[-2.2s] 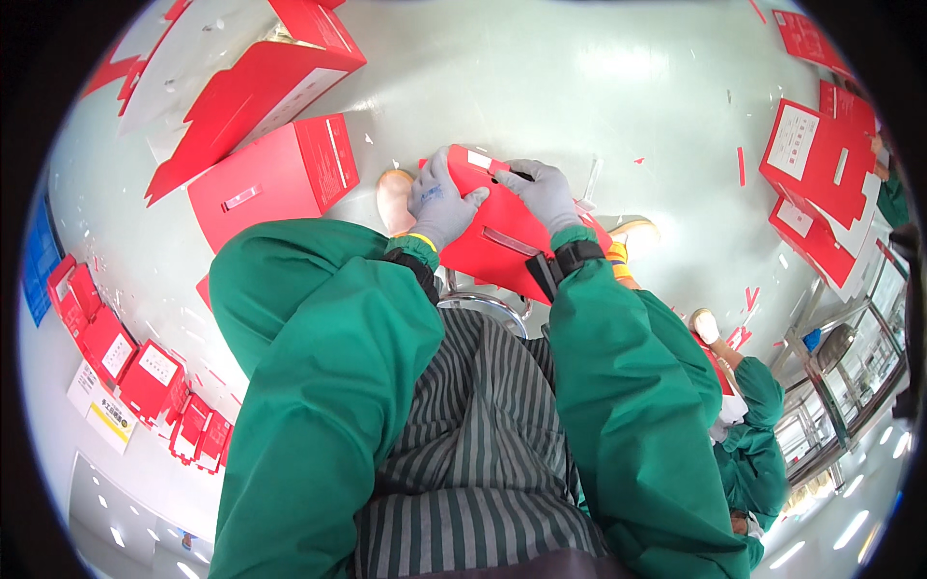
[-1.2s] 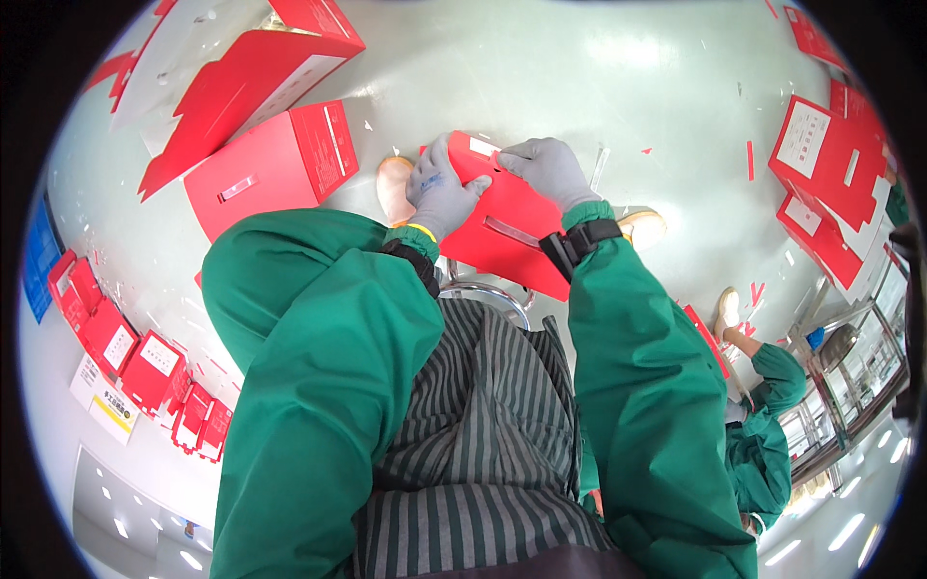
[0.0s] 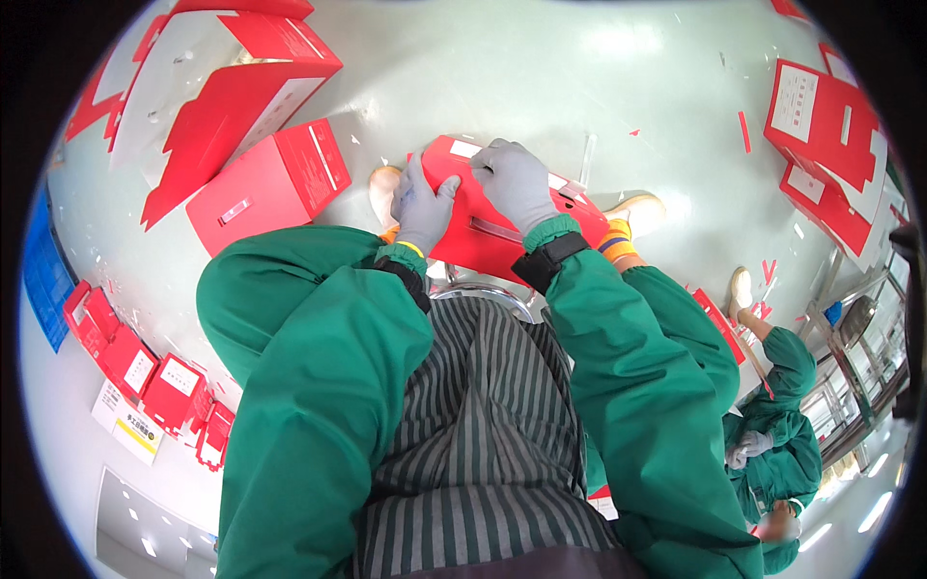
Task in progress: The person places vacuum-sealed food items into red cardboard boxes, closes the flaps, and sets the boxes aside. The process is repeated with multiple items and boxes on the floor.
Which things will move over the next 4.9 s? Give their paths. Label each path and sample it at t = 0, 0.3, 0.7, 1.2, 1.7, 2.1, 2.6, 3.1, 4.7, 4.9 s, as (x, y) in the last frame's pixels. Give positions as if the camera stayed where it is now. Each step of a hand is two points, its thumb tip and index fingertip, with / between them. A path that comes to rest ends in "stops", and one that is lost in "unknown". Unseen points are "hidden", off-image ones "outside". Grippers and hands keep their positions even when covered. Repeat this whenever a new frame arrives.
red cardboard box with handle: (492, 217) (500, 213) (501, 213) (502, 215) (503, 216) (503, 215) (504, 217) (502, 209) (677, 376) (610, 377)
left hand: (456, 182)/(417, 153) (459, 194)/(402, 172) (455, 194)/(394, 188) (456, 194)/(395, 189) unknown
right hand: (474, 170)/(476, 165) (553, 178)/(555, 160) (559, 202)/(557, 189) (568, 196)/(564, 188) (564, 195)/(568, 190) (566, 195)/(568, 194) (566, 202)/(568, 202) (506, 240)/(509, 221) (703, 312)/(694, 315) (609, 359)/(599, 360)

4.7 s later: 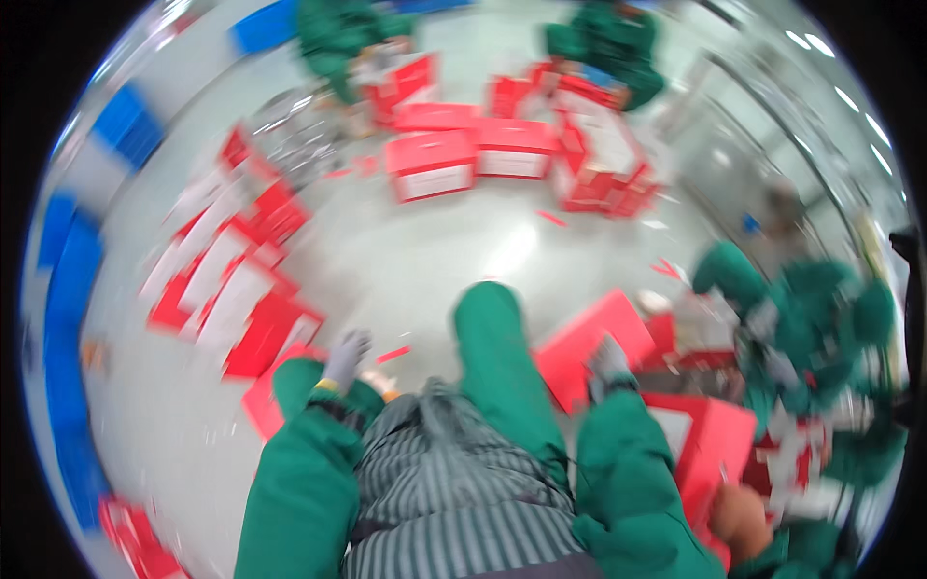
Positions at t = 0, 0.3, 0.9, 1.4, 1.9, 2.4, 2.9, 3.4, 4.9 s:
red cardboard box with handle: (591, 347) (611, 436) hidden hidden (595, 458) (595, 458) hidden hidden hidden
red cardboard box with packaged food: (264, 327) (264, 327) (258, 324) (291, 308) (412, 296) (432, 323) (442, 353) stops
left hand: (352, 332)/(363, 332) (360, 337)/(363, 340) (279, 315)/(255, 311) (321, 306)/(317, 307) (442, 320)/(437, 321) (442, 319)/(431, 316) (425, 354)/(417, 334) (425, 327)/(408, 314) (407, 350)/(397, 328)
right hand: (599, 318)/(594, 324) (610, 433)/(602, 440) (593, 408)/(591, 410) (604, 404)/(604, 410) (624, 308)/(618, 302) (461, 315)/(457, 298) (463, 331)/(455, 305) (459, 325)/(454, 299) (484, 330)/(498, 328)

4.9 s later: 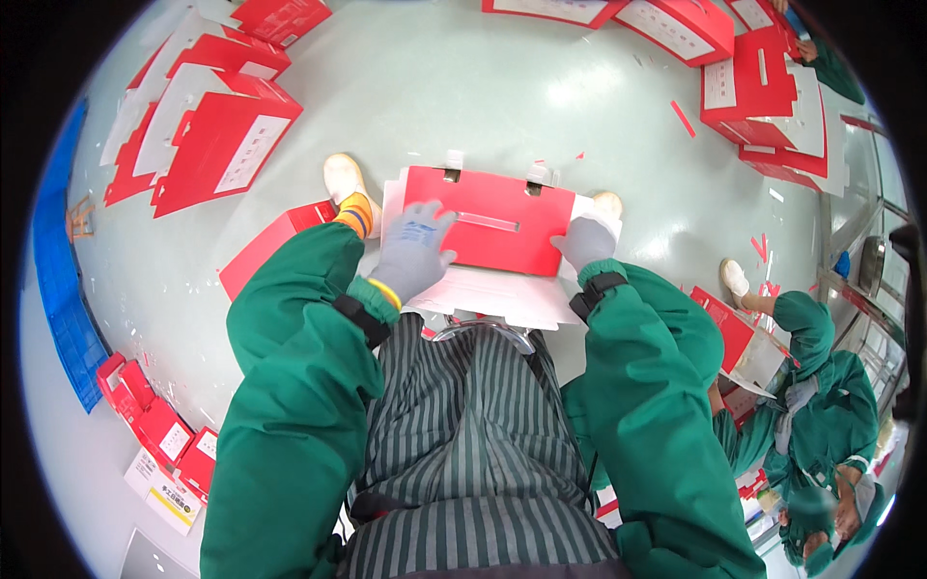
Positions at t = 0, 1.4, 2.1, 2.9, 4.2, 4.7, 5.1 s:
red cardboard box with packaged food: (490, 234) (484, 220) (486, 216) (485, 213) (488, 219) stops
left hand: (444, 253)/(435, 212) (401, 192)/(413, 207) (413, 201)/(410, 219) (429, 197)/(407, 208) (438, 200)/(407, 199) stops
right hand: (555, 240)/(573, 242) (565, 219)/(564, 237) (451, 203)/(465, 172) (457, 176)/(457, 170) (541, 178)/(542, 166) (524, 198)/(534, 182) (530, 193)/(534, 185)

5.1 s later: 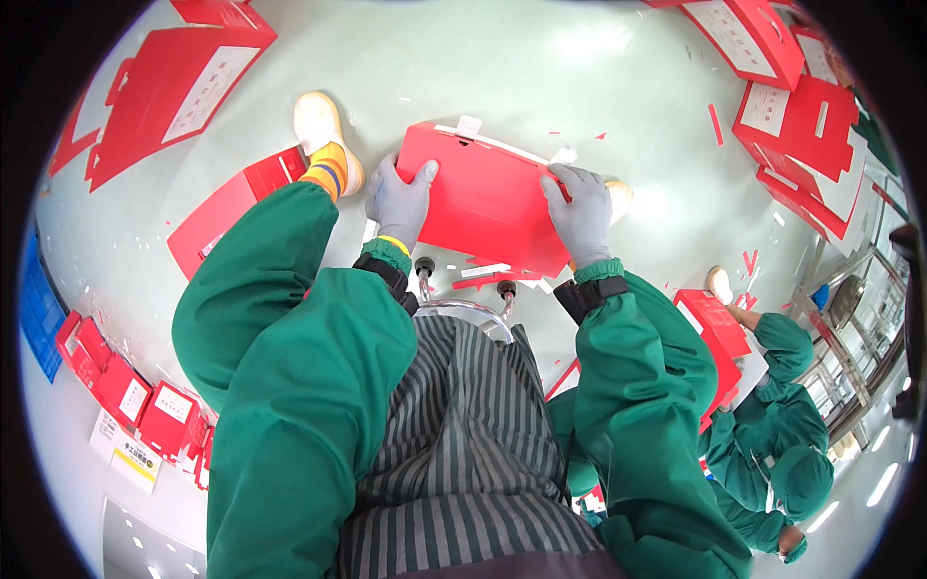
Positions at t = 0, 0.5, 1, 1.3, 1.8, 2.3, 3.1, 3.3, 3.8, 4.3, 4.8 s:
left hand: (433, 164)/(397, 156) (431, 163)/(396, 159) (431, 163)/(396, 157) (431, 163)/(396, 158) (433, 164)/(398, 156) (431, 163)/(395, 156) (429, 182)/(392, 174) (432, 181)/(393, 175) (437, 181)/(396, 175) (441, 184)/(398, 177) (444, 187)/(401, 180)
right hand: (547, 180)/(553, 169) (558, 181)/(567, 172) (561, 180)/(567, 173) (563, 186)/(566, 177) (565, 189)/(572, 180) (578, 189)/(579, 186) (500, 215)/(522, 177) (488, 226)/(497, 203) (504, 218)/(516, 196) (505, 120)/(506, 110) (467, 143)/(467, 131)

